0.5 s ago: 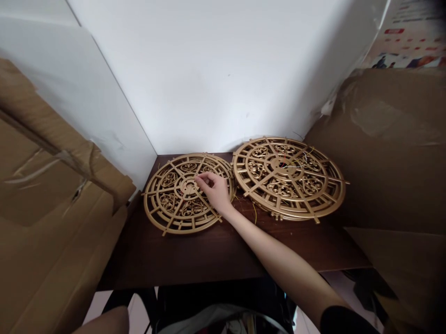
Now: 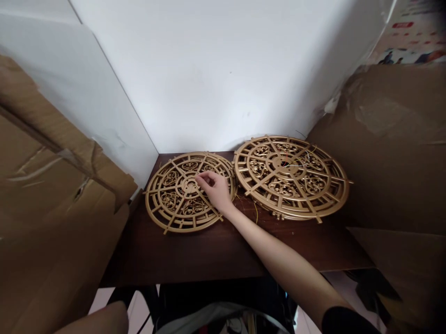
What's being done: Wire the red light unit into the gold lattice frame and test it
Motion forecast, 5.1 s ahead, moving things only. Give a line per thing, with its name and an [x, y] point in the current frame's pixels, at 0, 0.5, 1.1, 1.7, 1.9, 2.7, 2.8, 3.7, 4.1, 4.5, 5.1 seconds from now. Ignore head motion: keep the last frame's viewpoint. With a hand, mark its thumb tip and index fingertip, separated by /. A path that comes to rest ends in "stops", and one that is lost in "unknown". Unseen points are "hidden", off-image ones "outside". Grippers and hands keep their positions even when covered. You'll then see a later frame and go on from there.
right hand: [196, 178]/[195, 182] [197, 177]/[197, 180] [201, 175]/[201, 177] [198, 177]/[200, 178] [198, 178]/[200, 178] [199, 178]/[201, 179] [199, 178]/[202, 178] [204, 174]/[205, 176] [199, 178]/[200, 178] stops

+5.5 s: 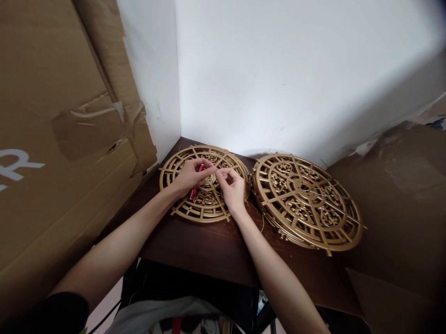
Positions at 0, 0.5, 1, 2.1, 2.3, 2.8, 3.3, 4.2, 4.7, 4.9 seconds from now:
red cylindrical light unit: [196, 186] [196, 187] [196, 186] [195, 173] [196, 161] [199, 169] [206, 179] stops
left hand: [220, 171]/[214, 171] [219, 171]/[216, 173] [220, 170]/[214, 170] [202, 154]/[202, 151] [192, 154]/[193, 143] [209, 155]/[208, 158] [220, 173]/[218, 165] stops
right hand: [217, 172]/[217, 174] [220, 171]/[220, 173] [222, 170]/[221, 172] [221, 170]/[220, 172] [221, 170]/[220, 172] [220, 171]/[220, 173] [225, 168]/[224, 171] stops

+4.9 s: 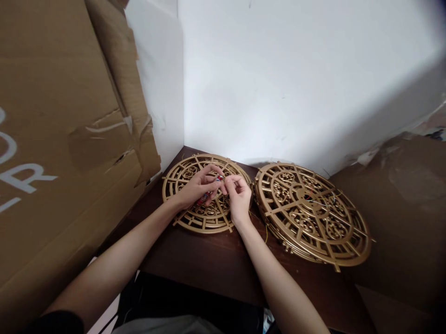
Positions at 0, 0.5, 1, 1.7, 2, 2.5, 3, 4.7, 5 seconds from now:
red cylindrical light unit: [211, 190] [196, 179] [197, 180] [200, 180] [200, 180] [202, 179] [203, 180] hidden [201, 181]
thin gold wire: [224, 179] [209, 187] [195, 196] stops
left hand: [224, 184]/[222, 177] [199, 165]/[197, 162] [199, 166]/[197, 167] [204, 168]/[203, 169] [205, 169]/[202, 169] [207, 170]/[205, 170] [213, 166]/[208, 167] unknown
right hand: [227, 179]/[227, 182] [214, 188]/[211, 191] [196, 198]/[195, 196] [195, 198]/[194, 194] [196, 199]/[192, 194] [196, 198]/[192, 197] [196, 198]/[192, 196] [196, 198]/[193, 196] [198, 198]/[197, 192]

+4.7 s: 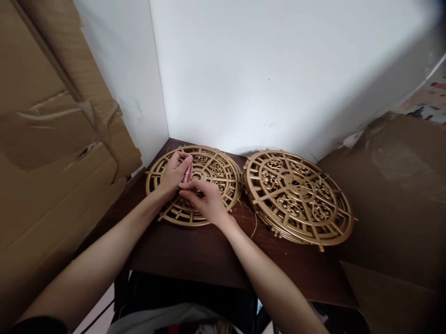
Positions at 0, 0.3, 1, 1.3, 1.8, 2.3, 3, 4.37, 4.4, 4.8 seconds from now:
thin gold wire: [180, 188] [181, 188] [187, 185] [189, 190] [189, 184] [189, 180] [183, 187] [180, 184] [180, 184] [185, 186]
right hand: [180, 193]/[178, 191] [182, 192]/[181, 186] [193, 188]/[189, 185] [198, 190]/[203, 182] [197, 186]/[192, 184] [196, 179]/[193, 178] [184, 191]/[185, 185] [183, 192]/[177, 181] [183, 192]/[177, 181] [186, 187]/[186, 174]

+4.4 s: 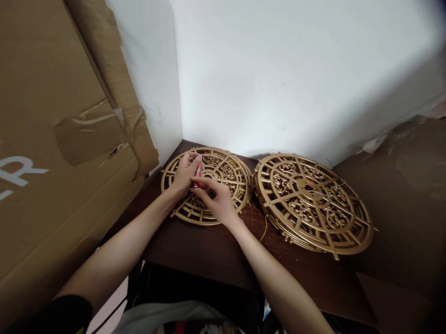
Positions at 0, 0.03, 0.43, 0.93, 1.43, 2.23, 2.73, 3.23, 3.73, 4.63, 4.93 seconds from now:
red cylindrical light unit: [198, 173] [198, 173] [197, 173] [194, 172] [194, 170] [202, 176] [197, 171] [188, 177] [197, 179] [191, 178] [190, 177]
thin gold wire: [192, 183] [193, 183] [197, 184] [218, 167] [219, 170] [218, 171] [216, 170] [195, 150] [195, 150] [192, 150] [191, 151]
left hand: [202, 157]/[199, 158] [202, 156]/[199, 158] [200, 156]/[197, 157] [207, 158]/[207, 159] [204, 153]/[208, 154] [217, 178]/[221, 172] [214, 172]/[211, 171] [206, 159]/[203, 158] [216, 167]/[214, 166] [207, 159]/[204, 158] [205, 158]/[203, 157]
right hand: [195, 191]/[190, 180] [195, 190]/[190, 180] [198, 186]/[199, 174] [231, 169]/[222, 166] [232, 167]/[218, 173] [239, 170]/[221, 172] [227, 174]/[222, 173] [214, 183]/[206, 175] [206, 185]/[204, 182] [204, 184]/[208, 189] [207, 179]/[210, 189]

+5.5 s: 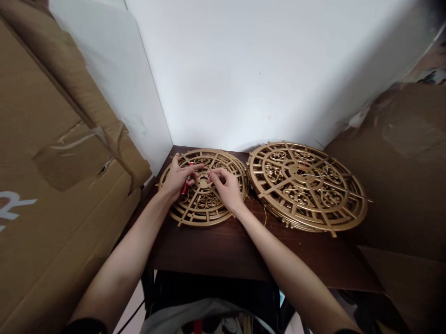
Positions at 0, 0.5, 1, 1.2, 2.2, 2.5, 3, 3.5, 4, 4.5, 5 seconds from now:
red cylindrical light unit: [187, 180] [185, 179] [183, 176] [184, 177] [188, 177] [196, 173] [198, 171] [197, 179] [198, 177] [198, 177] [196, 184]
thin gold wire: [203, 170] [205, 170] [201, 174] [200, 174] [201, 170] [208, 171] [209, 172] [209, 169] [212, 169] stops
left hand: [199, 167]/[178, 154] [194, 164]/[171, 153] [190, 162]/[159, 154] [191, 162]/[161, 152] [202, 164]/[200, 159] [211, 173]/[208, 163] [211, 174]/[208, 164] [207, 168]/[205, 165] [211, 173]/[211, 166] [212, 173]/[213, 167] [208, 169]/[209, 165]

